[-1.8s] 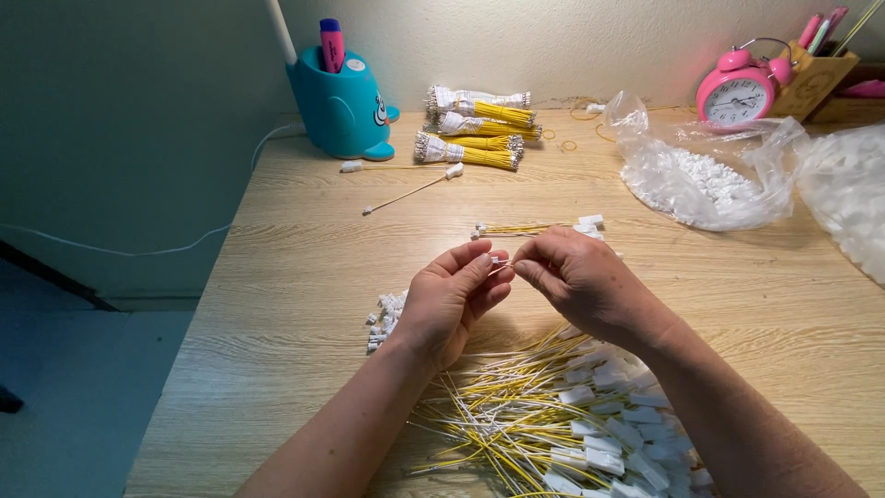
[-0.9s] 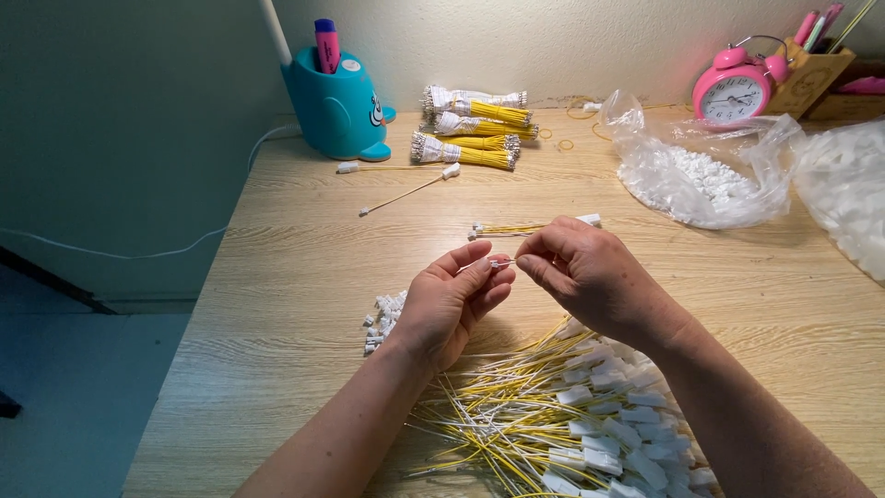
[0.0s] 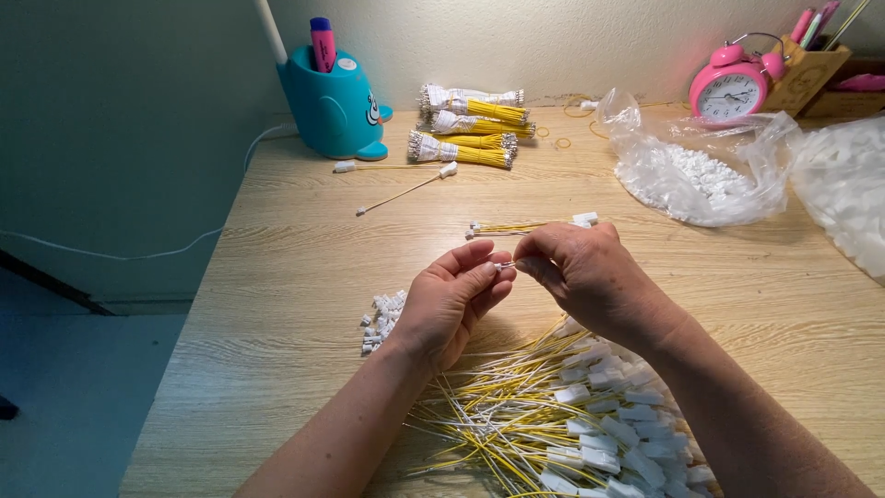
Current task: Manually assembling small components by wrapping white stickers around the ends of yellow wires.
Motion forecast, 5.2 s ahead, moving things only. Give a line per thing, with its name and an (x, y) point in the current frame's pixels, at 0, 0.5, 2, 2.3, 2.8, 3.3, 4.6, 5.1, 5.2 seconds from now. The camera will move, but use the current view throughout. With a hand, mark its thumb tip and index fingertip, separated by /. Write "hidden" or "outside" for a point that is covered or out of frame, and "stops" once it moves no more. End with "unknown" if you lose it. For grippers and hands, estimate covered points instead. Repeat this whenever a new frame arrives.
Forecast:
left hand: (491, 265)/(491, 246) (491, 265)/(487, 246) (501, 272)/(486, 234) (499, 267)/(488, 237) (493, 268)/(485, 241) (494, 268)/(485, 240) (497, 270)/(488, 241) (494, 262)/(479, 231) (493, 262)/(479, 230)

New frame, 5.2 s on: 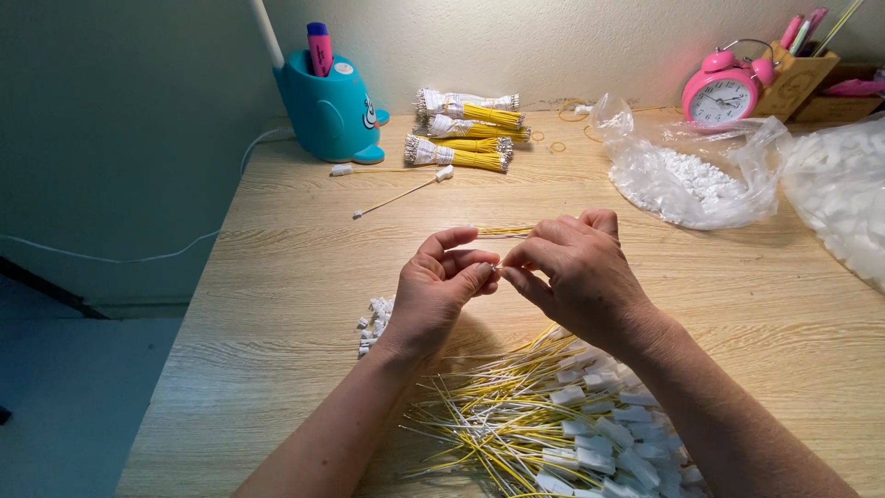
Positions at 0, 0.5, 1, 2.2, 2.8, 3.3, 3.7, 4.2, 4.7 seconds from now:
yellow and white wire pair with white plug: (501, 267) (502, 271) (522, 241) (525, 245) (524, 252) stops
small white connector: (494, 267) (479, 258) (465, 249) (469, 250) (466, 255) (464, 255) (465, 256) (467, 246) (467, 246)
left hand: (489, 264)/(475, 232) (495, 268)/(481, 241) (461, 247)/(449, 220) (466, 251)/(451, 230) (462, 253)/(451, 233) (458, 253)/(445, 230) (459, 254)/(451, 232) (447, 256)/(451, 227) (480, 270)/(491, 259)
right hand: (508, 266)/(517, 272) (509, 269)/(517, 277) (578, 242)/(575, 233) (591, 228)/(583, 223) (597, 243)/(579, 243) (591, 239)/(581, 238) (591, 239)/(581, 238) (580, 243)/(570, 244) (557, 318)/(546, 315)

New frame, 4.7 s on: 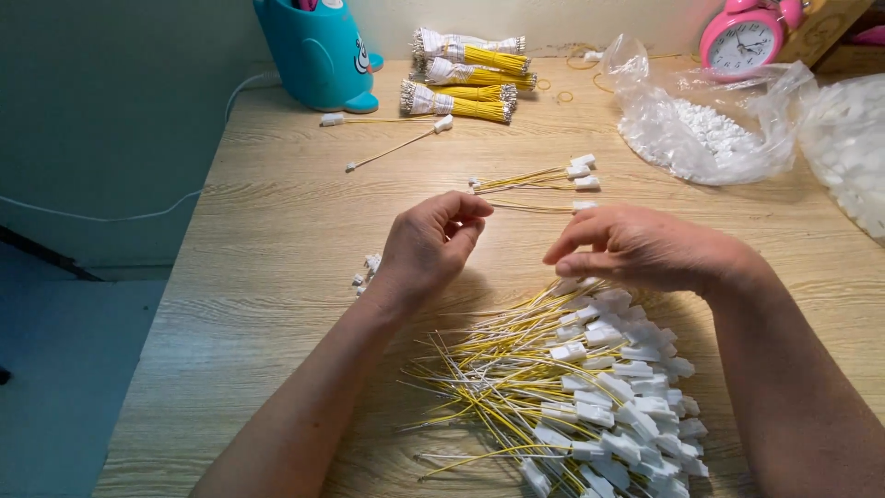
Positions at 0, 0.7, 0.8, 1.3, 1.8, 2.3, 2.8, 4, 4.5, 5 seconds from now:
yellow and white wire pair with white plug: hidden (568, 259) (578, 252) (582, 220) (555, 217) (543, 227) (540, 234) (538, 216) stops
left hand: (480, 223)/(491, 211) (537, 267)/(542, 286) (538, 269)/(529, 300) (526, 258)/(533, 247) (493, 226)/(499, 217) (525, 230)/(514, 223) (524, 236)/(526, 250) (482, 213)/(485, 195) (481, 210)/(489, 205) (473, 202)/(477, 209)
right hand: (559, 273)/(547, 270) (595, 245)/(587, 247) (622, 230)/(595, 230) (650, 192)/(630, 203) (613, 207)/(600, 224) (576, 227)/(572, 230) (556, 232)/(558, 239) (602, 209)/(598, 213) (608, 207)/(615, 223) (600, 230)/(590, 227)

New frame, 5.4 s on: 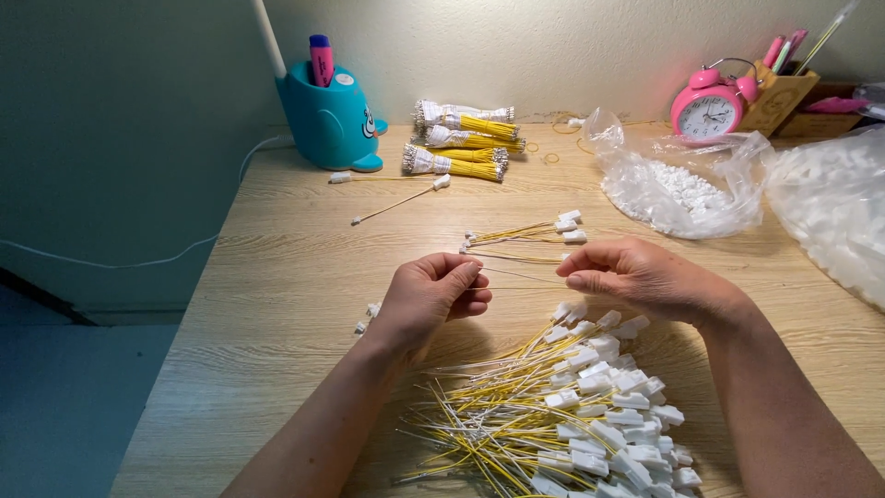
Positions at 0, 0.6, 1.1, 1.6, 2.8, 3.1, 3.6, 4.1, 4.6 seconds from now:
yellow and white wire pair with white plug: (532, 278) (513, 293) (539, 268) (538, 274) (511, 280) stops
small white connector: hidden hidden hidden hidden (485, 267) (485, 267) (493, 272) (497, 275) (502, 280)
left hand: (479, 263)/(482, 271) (498, 276)/(501, 273) (402, 303)/(404, 288) (408, 308)/(403, 317) (480, 266)/(487, 254) (478, 264)/(486, 256) (487, 267)/(497, 262) (494, 277)/(500, 268) (500, 283)/(504, 275)
right hand: (569, 282)/(561, 285) (505, 275)/(504, 278) (536, 255)/(530, 259) (537, 262)/(531, 264) (519, 278)/(508, 278) (520, 276)/(510, 277) (517, 275)/(511, 278) (515, 272)/(514, 280) (519, 272)/(518, 286)

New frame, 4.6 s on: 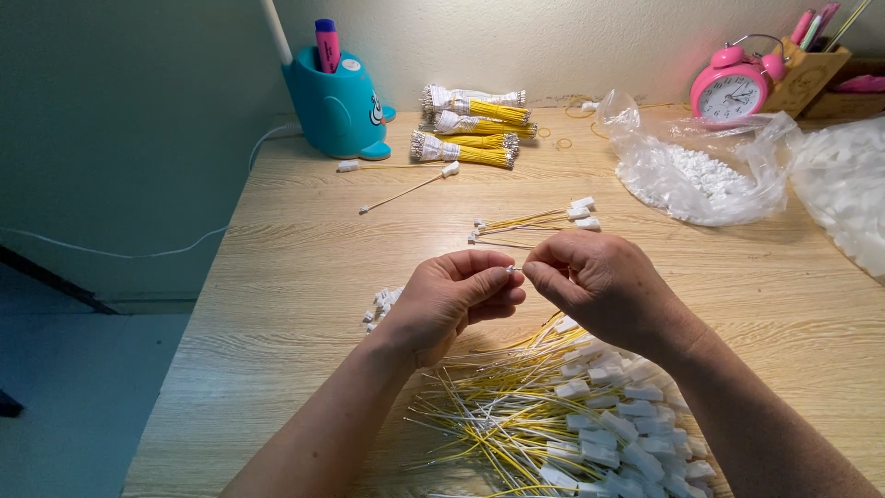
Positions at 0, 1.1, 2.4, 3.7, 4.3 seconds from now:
left hand: (508, 272)/(513, 264) (513, 276)/(516, 269) (511, 273)/(515, 269) (495, 259)/(498, 256) (504, 269)/(504, 264)
right hand: (528, 261)/(527, 274) (527, 269)/(536, 286) (520, 269)/(521, 278) (527, 269)/(528, 281) (527, 274)/(537, 291)

